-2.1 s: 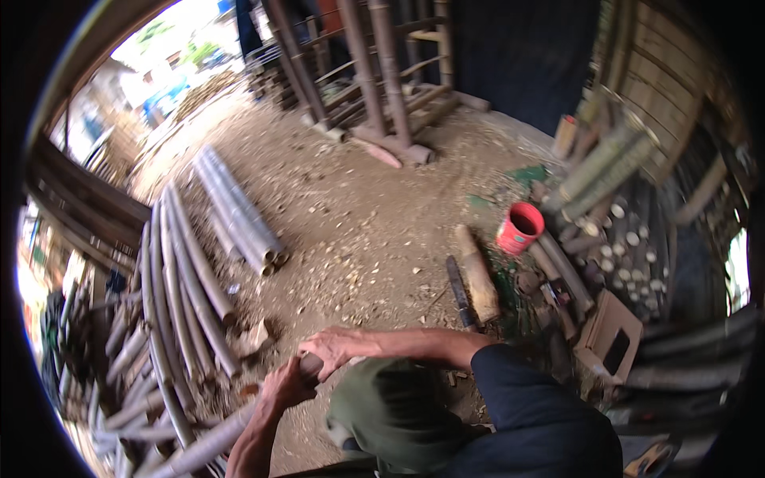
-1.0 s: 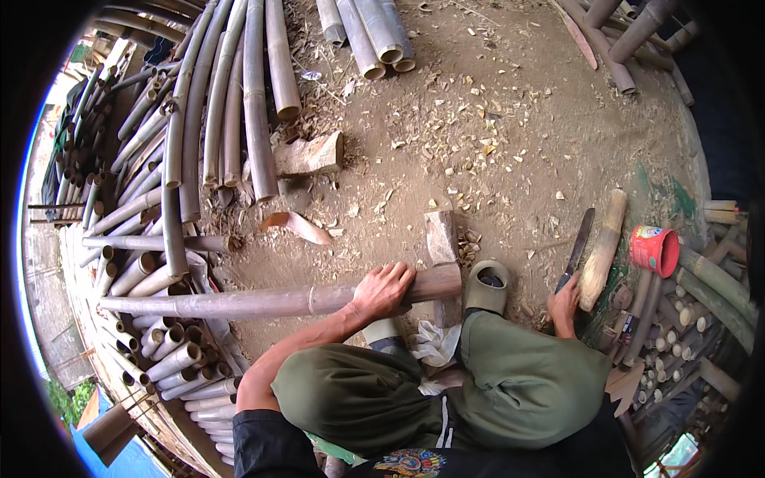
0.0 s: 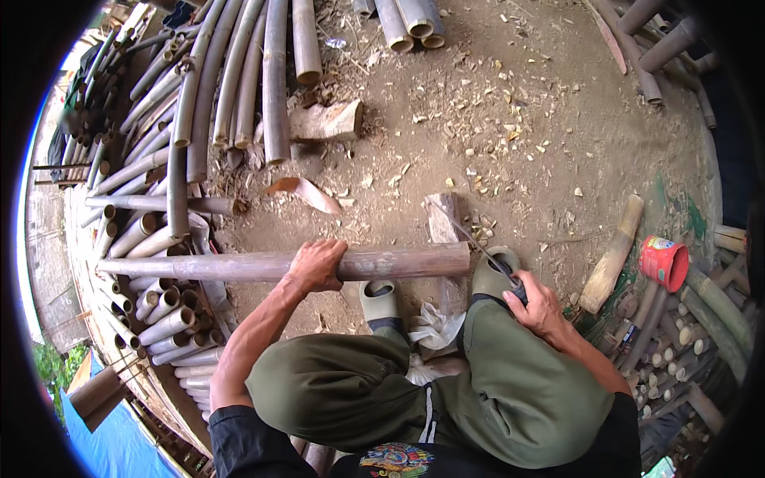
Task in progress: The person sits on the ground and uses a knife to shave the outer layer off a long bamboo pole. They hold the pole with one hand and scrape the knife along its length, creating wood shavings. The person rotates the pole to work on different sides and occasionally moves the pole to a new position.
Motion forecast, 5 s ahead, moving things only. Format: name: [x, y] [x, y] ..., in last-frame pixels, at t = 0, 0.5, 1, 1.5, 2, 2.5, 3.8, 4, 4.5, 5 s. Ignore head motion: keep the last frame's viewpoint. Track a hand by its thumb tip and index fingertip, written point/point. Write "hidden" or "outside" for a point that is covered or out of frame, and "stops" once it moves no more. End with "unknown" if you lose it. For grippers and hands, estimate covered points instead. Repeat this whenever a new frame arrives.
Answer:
machete knife with black handle: [478, 245] [425, 248] [447, 238] [431, 208] [431, 241] [457, 231] [454, 229] [431, 211] [460, 239] [458, 232]
left hand: [336, 285]/[340, 253] [338, 275]/[338, 250] [339, 273]/[338, 252] [338, 272]/[338, 251] [338, 267]/[337, 247] [338, 273]/[337, 244] [342, 273]/[339, 245] [335, 287]/[339, 248] [336, 265]/[340, 247] [336, 267]/[337, 248]
right hand: [508, 293]/[516, 276] [477, 277]/[487, 258] [481, 271]/[492, 257] [475, 271]/[486, 251] [479, 271]/[490, 256] [490, 266]/[502, 261] [488, 266]/[500, 257] [474, 267]/[484, 248] [473, 273]/[484, 256] [489, 267]/[500, 260]

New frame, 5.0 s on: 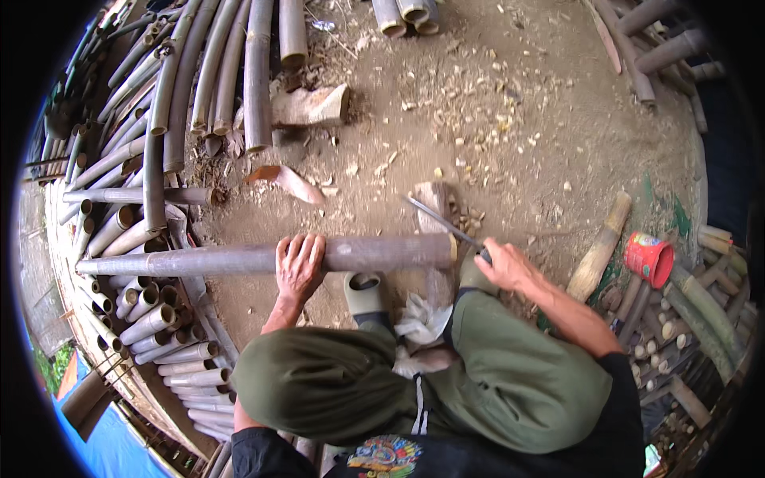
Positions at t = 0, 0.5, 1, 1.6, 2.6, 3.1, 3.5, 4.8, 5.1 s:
long brown bamboo pole: [268, 259] [269, 260] [267, 261] [267, 261] [264, 261] [265, 259] [264, 260] [257, 262] [243, 257]
machete knife with black handle: [448, 225] [433, 210] [446, 225] [435, 220] [432, 212] [435, 234] [450, 230] [450, 235] [470, 233]
left hand: [319, 260]/[320, 241] [325, 275]/[323, 240] [325, 263]/[323, 242] [325, 262]/[322, 238] [329, 269]/[325, 245] [327, 256]/[327, 237] [324, 259]/[324, 242] [332, 265]/[330, 241] [227, 278]/[217, 239]
right hand: [477, 259]/[487, 252] [468, 264]/[478, 249] [468, 276]/[476, 257] [468, 267]/[478, 256] [470, 269]/[480, 255] [476, 267]/[484, 254] [485, 268]/[496, 261] [481, 270]/[492, 260] [494, 286]/[506, 263]

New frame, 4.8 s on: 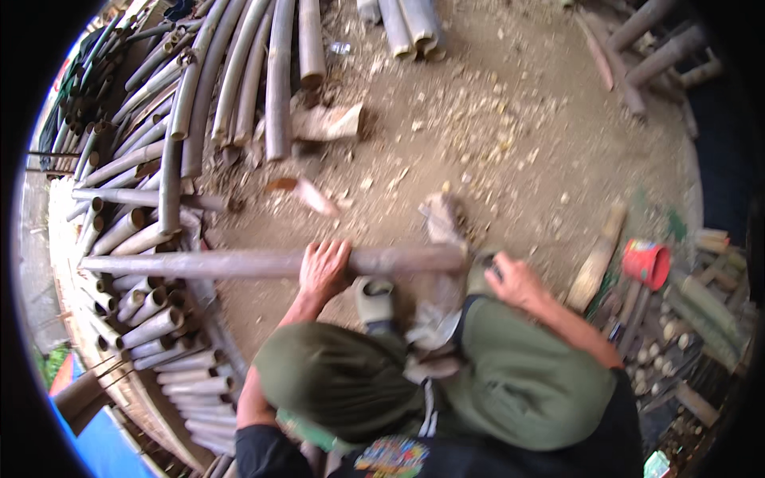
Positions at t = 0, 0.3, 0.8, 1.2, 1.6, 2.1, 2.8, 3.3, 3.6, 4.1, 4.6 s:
long brown bamboo pole: [275, 263] [258, 260] [239, 243] [239, 282] [363, 312] [377, 299] [382, 302] hidden hidden hidden hidden
machete knife with black handle: [460, 241] [479, 240] [574, 212] [630, 181] [578, 177] [514, 202] [476, 205] [502, 196] [473, 206] [468, 209] [472, 220]
left hand: [347, 270]/[347, 246] [241, 280]/[233, 240] [300, 255]/[293, 215] [379, 299]/[366, 255] [365, 331]/[354, 298] [379, 322]/[368, 294] [373, 341]/[367, 316] unknown
right hand: [490, 274]/[499, 264] [502, 289]/[513, 267] [569, 259]/[578, 248] [597, 216]/[603, 214] [573, 221]/[585, 219] [516, 250]/[530, 246] [482, 246]/[497, 251] [500, 234]/[511, 247] [487, 245]/[502, 250] [485, 245]/[499, 248] [484, 253]/[500, 255]

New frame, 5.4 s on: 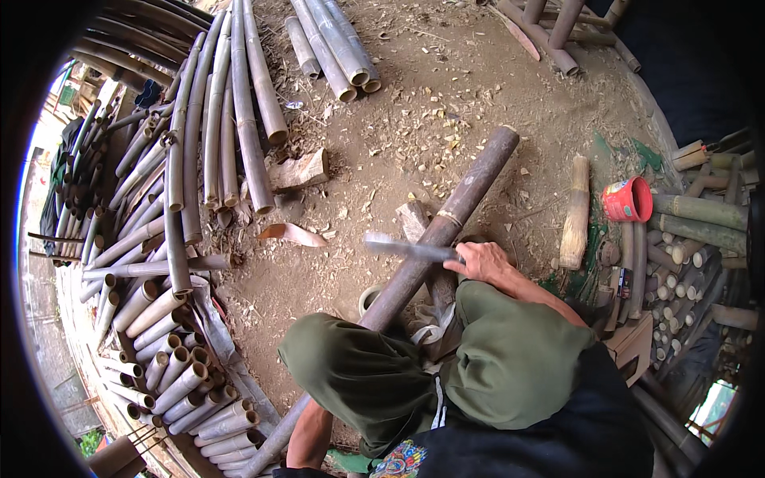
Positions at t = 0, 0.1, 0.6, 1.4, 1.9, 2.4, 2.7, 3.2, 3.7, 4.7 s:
machete knife with black handle: [416, 250] [440, 207] [441, 208] [434, 213] [419, 246] [419, 246] [428, 227] [420, 254] [419, 245] [519, 193]
right hand: [449, 257]/[468, 251] [461, 235]/[478, 238] [462, 232]/[478, 235] [459, 233]/[478, 236] [454, 250]/[471, 247] [454, 258]/[471, 245] [455, 244]/[472, 240] [453, 262]/[469, 250] [450, 257]/[468, 247] [519, 232]/[528, 237]

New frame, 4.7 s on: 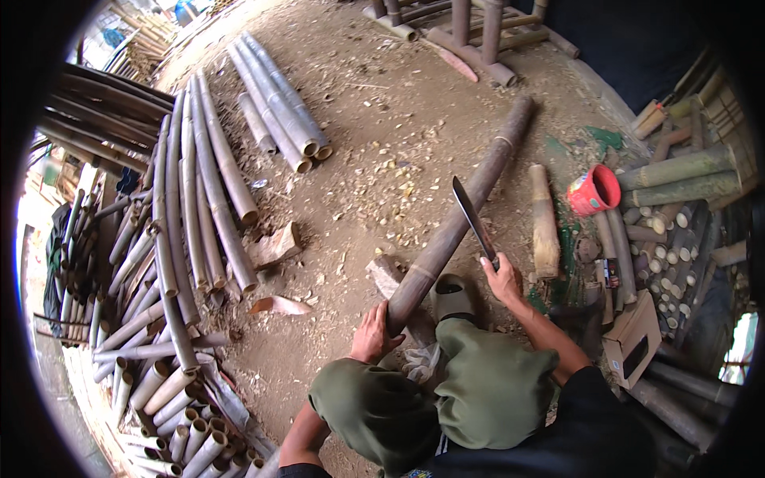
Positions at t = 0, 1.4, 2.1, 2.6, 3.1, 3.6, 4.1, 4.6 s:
machete knife with black handle: [475, 222] [431, 242] [407, 283] [407, 267] [411, 261] [412, 250] [427, 227] [431, 222]
left hand: [398, 335]/[384, 302] [371, 373]/[355, 352] [373, 370]/[355, 346] [372, 372]/[360, 349] unknown
right hand: [482, 260]/[494, 261] [446, 264]/[462, 267] [436, 289]/[450, 280] [436, 277]/[451, 269] [438, 270]/[456, 266] [438, 268]/[457, 268] [448, 248]/[463, 255] [441, 256]/[459, 259]

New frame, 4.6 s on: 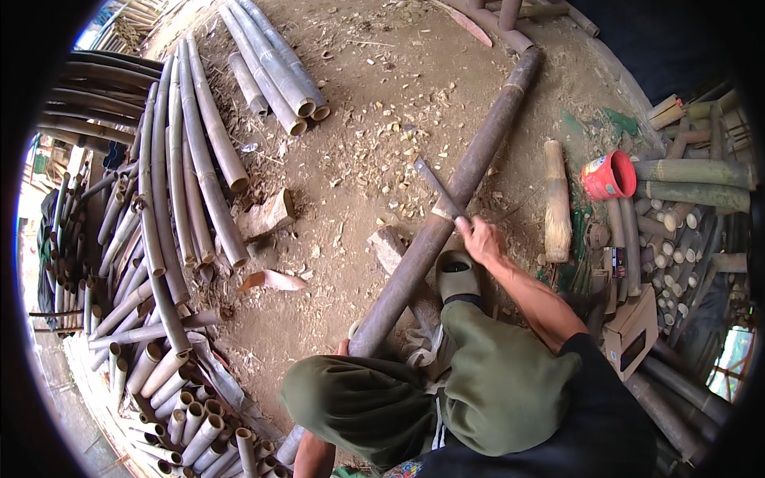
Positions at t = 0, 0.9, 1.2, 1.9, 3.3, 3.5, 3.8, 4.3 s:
long brown bamboo pole: hidden hidden hidden hidden hidden [442, 212] [448, 230] [456, 219]
machete knife with black handle: [442, 194] [416, 256] [442, 207] [436, 208] [468, 163] [477, 173] [492, 193] [429, 234]
right hand: [452, 231]/[470, 235] [449, 266]/[468, 250] [457, 235]/[474, 234] [453, 234]/[471, 234] [479, 188]/[497, 198] [495, 201]/[509, 212] [505, 228]/[512, 235] [452, 264]/[470, 261]

